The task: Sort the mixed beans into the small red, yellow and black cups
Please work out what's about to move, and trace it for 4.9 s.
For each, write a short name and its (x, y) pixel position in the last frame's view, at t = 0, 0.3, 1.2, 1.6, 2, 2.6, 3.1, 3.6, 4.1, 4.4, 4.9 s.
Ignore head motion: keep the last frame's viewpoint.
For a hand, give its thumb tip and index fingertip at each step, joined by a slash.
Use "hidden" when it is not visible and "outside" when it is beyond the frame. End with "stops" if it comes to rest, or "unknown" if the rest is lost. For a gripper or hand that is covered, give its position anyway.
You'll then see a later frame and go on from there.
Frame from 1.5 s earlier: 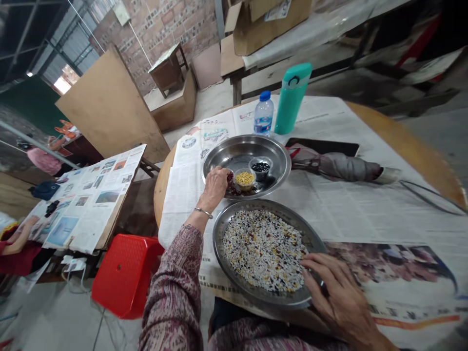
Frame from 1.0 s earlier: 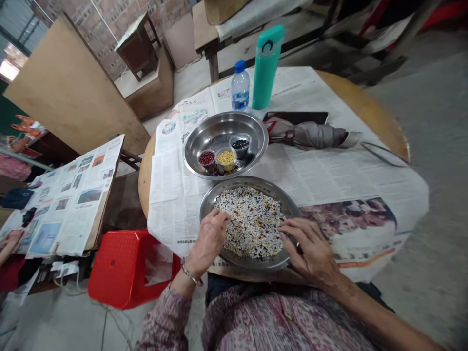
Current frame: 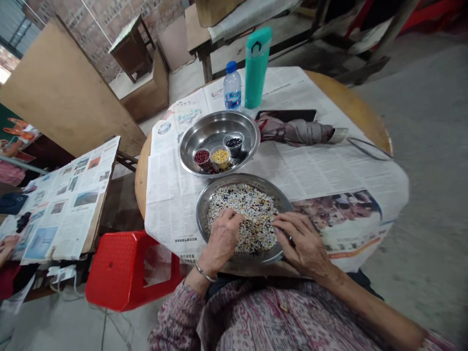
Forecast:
yellow bean: hidden hidden hidden (241, 181) (216, 157) hidden hidden hidden hidden hidden hidden
left hand: (235, 222)/(246, 220) (233, 231)/(230, 218) (267, 233)/(266, 226) (234, 231)/(240, 227) (238, 231)/(240, 229) (227, 230)/(234, 222) (222, 232)/(231, 220) (220, 229)/(223, 217) (230, 230)/(236, 227) (224, 229)/(233, 219) (251, 240)/(240, 225)
right hand: (277, 230)/(268, 225) (277, 230)/(268, 226) (277, 230)/(269, 227) (242, 184)/(239, 184) (219, 160)/(218, 160) (238, 209)/(238, 212) (239, 198)/(239, 200) (234, 232)/(234, 236) (246, 221)/(242, 223) (250, 242)/(247, 248) (251, 222)/(247, 220)

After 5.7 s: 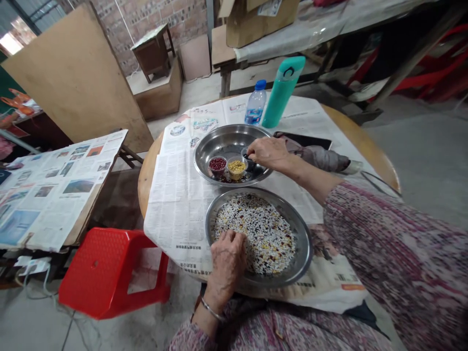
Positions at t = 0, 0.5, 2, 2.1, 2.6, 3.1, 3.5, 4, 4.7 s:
left hand: (241, 242)/(244, 244) (243, 242)/(245, 242) (227, 238)/(238, 231) (227, 237)/(238, 231) (226, 237)/(236, 231) (226, 238)/(237, 231) (226, 239)/(231, 225) (226, 239)/(234, 227) (226, 239)/(235, 229)
right hand: (251, 155)/(247, 156) (252, 155)/(248, 156) (254, 206)/(250, 207) (250, 203)/(246, 204) (264, 223)/(253, 222) (257, 220)/(249, 218) (226, 226)/(221, 221) (268, 259)/(263, 266) (243, 229)/(236, 228)

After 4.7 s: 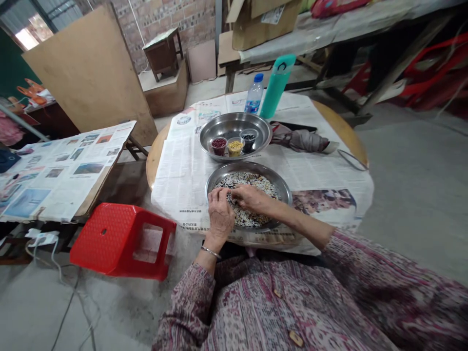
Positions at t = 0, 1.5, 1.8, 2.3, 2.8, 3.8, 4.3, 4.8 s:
left hand: (224, 200)/(232, 191) (253, 205)/(262, 202) (254, 184)/(256, 179) (264, 199)/(270, 198) (237, 188)/(233, 181) (247, 202)/(257, 203) (252, 189)/(258, 185) (232, 210)/(236, 213)
right hand: (239, 198)/(233, 198) (270, 202)/(256, 190) (272, 202)/(263, 198) (279, 202)/(274, 199) stops

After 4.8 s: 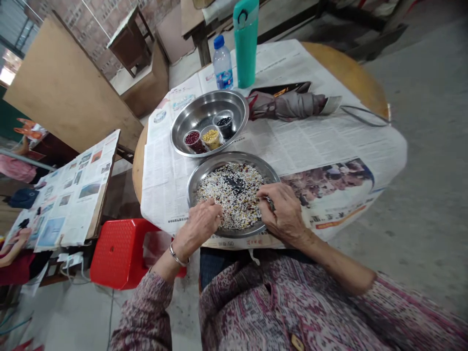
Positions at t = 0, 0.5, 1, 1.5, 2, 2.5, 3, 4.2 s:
left hand: (218, 215)/(223, 217) (241, 199)/(247, 192) (213, 197)/(212, 191) (241, 188)/(247, 185) (254, 190)/(259, 175) (221, 189)/(213, 179) (261, 203)/(256, 177) (231, 183)/(232, 180)

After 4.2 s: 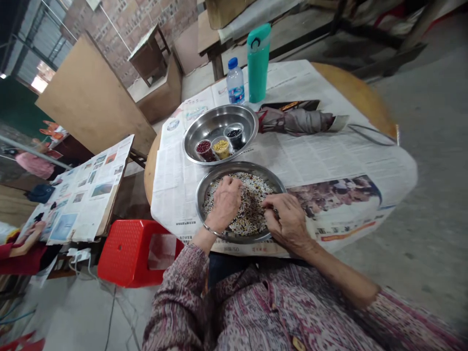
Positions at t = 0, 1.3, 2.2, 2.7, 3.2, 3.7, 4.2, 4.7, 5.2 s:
left hand: (240, 190)/(242, 187) (254, 206)/(248, 183) (220, 218)/(223, 213) (214, 221)/(221, 217) (215, 220)/(222, 215) (214, 219)/(217, 212) stops
right hand: (269, 208)/(262, 208) (269, 209)/(262, 205) (227, 206)/(225, 202) (233, 202)/(229, 202) (241, 221)/(235, 215) (230, 185)/(226, 186) (222, 215)/(215, 217) (225, 191)/(219, 193) (242, 197)/(242, 200)

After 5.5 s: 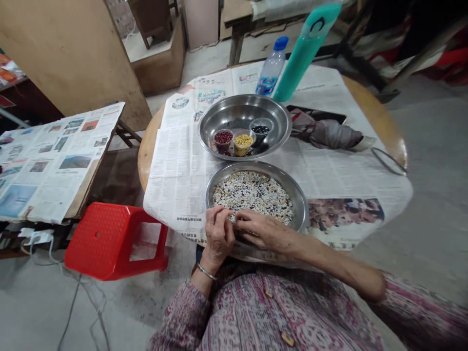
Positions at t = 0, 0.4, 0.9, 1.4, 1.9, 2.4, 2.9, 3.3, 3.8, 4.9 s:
red bean: hidden hidden hidden (241, 193) (227, 135) (221, 136) hidden hidden hidden hidden
left hand: (225, 217)/(233, 213) (225, 218)/(234, 213) (225, 218)/(234, 213) (233, 220)/(240, 219) (231, 222)/(239, 219) (232, 222)/(239, 219) (225, 218)/(232, 212) stops
right hand: (241, 229)/(235, 231) (264, 190)/(260, 187) (232, 209)/(225, 210) (243, 194)/(240, 198) (224, 138)/(226, 139) (222, 135)/(221, 138) (238, 224)/(235, 229) (241, 182)/(234, 183) (259, 191)/(248, 192) (247, 140)/(241, 140)

